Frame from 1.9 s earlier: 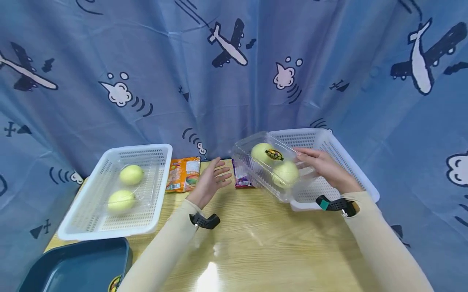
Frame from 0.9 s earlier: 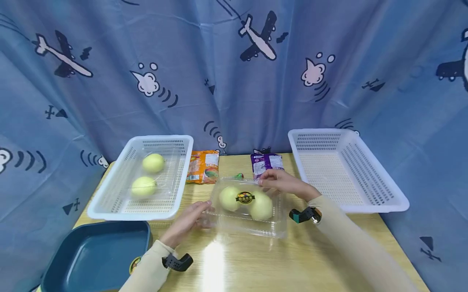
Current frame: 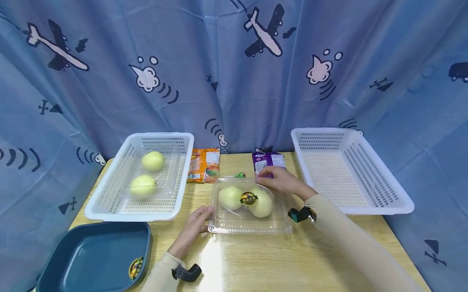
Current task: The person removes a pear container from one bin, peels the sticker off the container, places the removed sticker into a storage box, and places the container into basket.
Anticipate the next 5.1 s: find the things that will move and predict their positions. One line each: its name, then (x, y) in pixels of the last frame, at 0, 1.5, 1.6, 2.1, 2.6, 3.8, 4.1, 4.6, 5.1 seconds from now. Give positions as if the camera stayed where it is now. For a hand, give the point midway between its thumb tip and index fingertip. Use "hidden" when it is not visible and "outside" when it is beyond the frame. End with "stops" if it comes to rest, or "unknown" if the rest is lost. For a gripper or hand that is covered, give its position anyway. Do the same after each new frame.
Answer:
black and yellow sticker with white back: (249, 199) (248, 199) (248, 199) (248, 200) (248, 199) (249, 200) (248, 199) (247, 194) (236, 185)
right hand: (266, 179) (264, 199) (264, 199) (261, 195) (259, 195) (260, 194) (261, 193) (259, 190) (249, 182)

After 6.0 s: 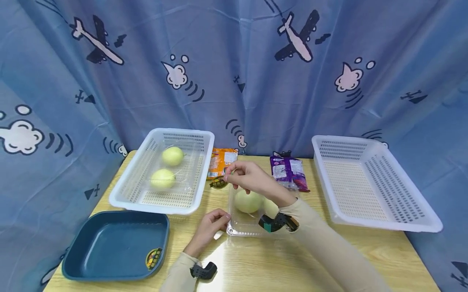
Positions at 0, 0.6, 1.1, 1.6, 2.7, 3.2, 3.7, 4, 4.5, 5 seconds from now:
black and yellow sticker with white back: (219, 183) (176, 189) (134, 211) (119, 235) (129, 244) (133, 247) (136, 250) stops
right hand: (233, 178) (193, 185) (149, 204) (133, 229) (158, 250) (159, 258) unknown

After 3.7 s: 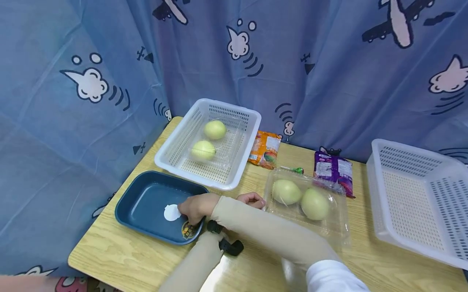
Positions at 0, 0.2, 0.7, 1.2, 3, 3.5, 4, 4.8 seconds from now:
clear plastic pear container: (306, 204) (306, 204) (306, 204) (306, 204) (306, 204) (306, 204) (316, 211) (318, 220)

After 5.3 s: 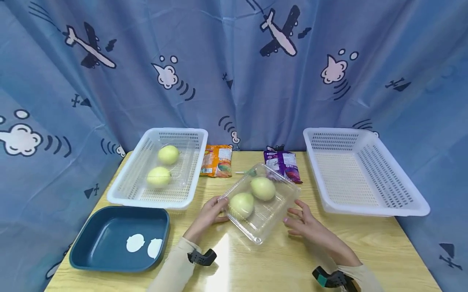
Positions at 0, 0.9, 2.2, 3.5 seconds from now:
clear plastic pear container: (258, 203) (243, 180) (158, 145) (150, 152)
left hand: (236, 199) (225, 185) (148, 147) (139, 158)
right hand: (297, 208) (279, 180) (190, 134) (180, 146)

